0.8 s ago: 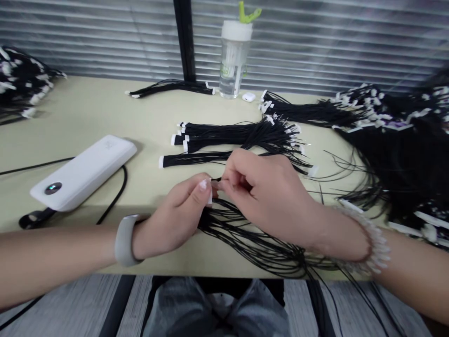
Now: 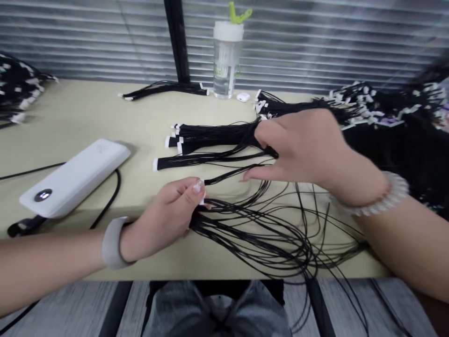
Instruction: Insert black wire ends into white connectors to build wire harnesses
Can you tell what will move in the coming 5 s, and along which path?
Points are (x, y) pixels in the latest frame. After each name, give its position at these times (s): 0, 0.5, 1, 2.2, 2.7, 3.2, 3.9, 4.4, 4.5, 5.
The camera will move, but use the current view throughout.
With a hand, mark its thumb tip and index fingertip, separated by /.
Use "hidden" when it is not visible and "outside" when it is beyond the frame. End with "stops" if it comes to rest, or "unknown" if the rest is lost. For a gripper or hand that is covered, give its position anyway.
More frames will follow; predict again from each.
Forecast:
black wire harness with white connectors: (246, 221) (242, 214) (241, 217) (246, 226) (244, 218) (246, 219) (243, 231) (242, 232) (242, 233) (242, 240)
right hand: (242, 178)/(268, 143) (264, 196)/(292, 205) (245, 209)/(262, 220) (220, 221)/(235, 227) (287, 118)/(287, 123) unknown

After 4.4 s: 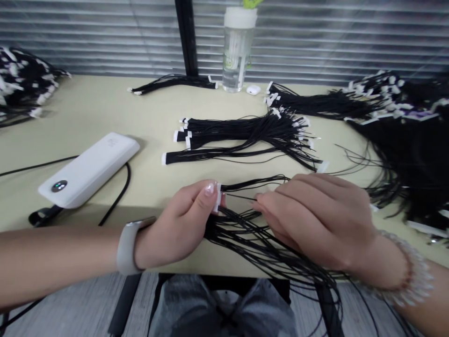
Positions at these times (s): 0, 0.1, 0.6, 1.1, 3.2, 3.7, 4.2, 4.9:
black wire harness with white connectors: (254, 230) (254, 231) (254, 239) (255, 243) (261, 226) (261, 217) (266, 223) (262, 224)
left hand: (216, 181)/(213, 213) (218, 183)/(214, 214) (226, 191)/(215, 218) (228, 190)/(215, 217) (220, 175)/(218, 199) (218, 174)/(218, 196) (220, 181)/(223, 201) (218, 179)/(220, 202)
right hand: (260, 207)/(269, 210) (258, 210)/(269, 213) (250, 205)/(255, 215) (252, 200)/(255, 209) (237, 220)/(242, 230) (342, 129)/(335, 131) (329, 139)/(323, 139) (270, 189)/(278, 201)

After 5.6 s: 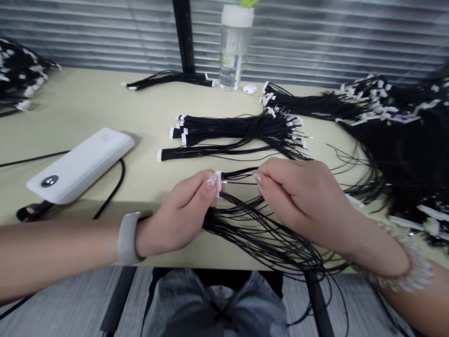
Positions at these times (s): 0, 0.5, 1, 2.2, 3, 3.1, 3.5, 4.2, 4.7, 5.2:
black wire harness with white connectors: (254, 218) (254, 218) (254, 221) (252, 204) (252, 214) (251, 214) (253, 215) (256, 207) (256, 208) (253, 216)
left hand: (217, 175)/(219, 199) (219, 177)/(218, 200) (222, 180)/(216, 204) (202, 162)/(208, 183) (208, 177)/(210, 201) (208, 179)/(210, 203) (212, 179)/(208, 204) (210, 169)/(213, 190) (211, 170)/(214, 192) (214, 174)/(212, 200)
right hand: (257, 177)/(273, 196) (257, 177)/(276, 196) (246, 183)/(253, 195) (276, 191)/(312, 198) (229, 226)/(252, 236) (225, 224)/(250, 236) (229, 221)/(239, 231) (314, 127)/(311, 134) (387, 87)/(377, 47) (252, 191)/(257, 202)

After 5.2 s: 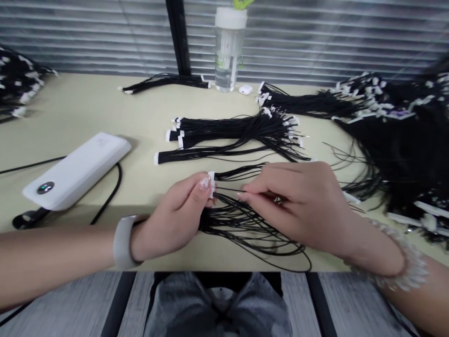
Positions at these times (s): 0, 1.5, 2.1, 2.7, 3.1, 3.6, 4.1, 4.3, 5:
black wire harness with white connectors: (249, 217) (248, 222) (252, 205) (248, 204) (250, 211) (250, 211) (251, 206) (250, 206) (247, 218)
left hand: (210, 177)/(209, 202) (217, 184)/(212, 211) (202, 165)/(206, 187) (199, 167)/(206, 188) (208, 174)/(210, 194) (209, 173)/(209, 195) (204, 170)/(208, 190) (206, 171)/(209, 191) (213, 178)/(210, 201)
right hand: (247, 193)/(253, 204) (247, 191)/(247, 196) (259, 194)/(304, 169) (266, 205)/(278, 219) (231, 214)/(245, 229) (237, 214)/(244, 222) (326, 123)/(319, 121) (383, 75)/(379, 41) (245, 182)/(245, 189)

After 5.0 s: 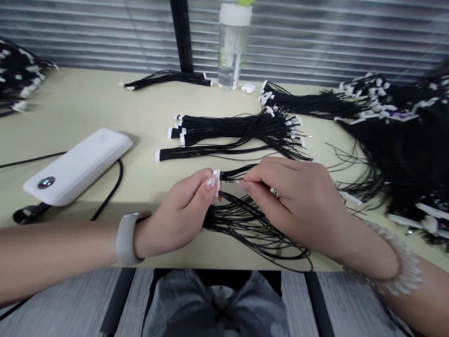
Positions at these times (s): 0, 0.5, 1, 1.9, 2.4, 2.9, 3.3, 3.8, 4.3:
black wire harness with white connectors: (249, 217) (247, 221) (246, 225) (261, 225) (251, 205) (254, 208) (255, 212) (254, 207) (255, 202)
left hand: (216, 176)/(212, 199) (219, 181)/(215, 203) (224, 185)/(215, 206) (227, 180)/(219, 202) (207, 163)/(207, 186) (210, 170)/(209, 194) (210, 176)/(209, 198) (211, 169)/(212, 190) (211, 167)/(212, 188)
right hand: (248, 181)/(248, 188) (241, 182)/(243, 192) (241, 187)/(250, 199) (262, 145)/(248, 127) (260, 184)/(291, 191) (230, 221)/(251, 240) (228, 220)/(251, 234) (253, 199)/(258, 207) (364, 81)/(356, 76)

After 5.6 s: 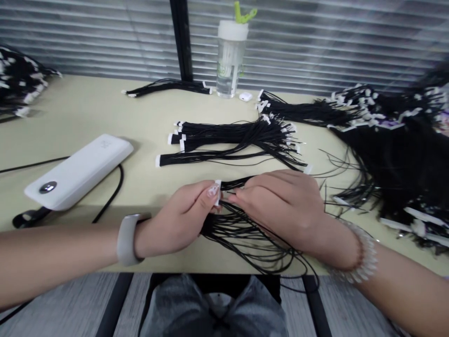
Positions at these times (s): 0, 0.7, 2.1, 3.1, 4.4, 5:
black wire harness with white connectors: (246, 227) (243, 228) (245, 233) (249, 194) (254, 210) (253, 215)
left hand: (221, 187)/(217, 210) (221, 188)/(212, 214) (223, 191)/(213, 215) (200, 163)/(203, 186) (213, 173)/(209, 196) (213, 179)/(211, 200)
right hand: (237, 200)/(248, 205) (244, 201)/(243, 204) (253, 202)/(253, 220) (268, 186)/(294, 191) (297, 173)/(293, 168) (272, 176)/(270, 182)

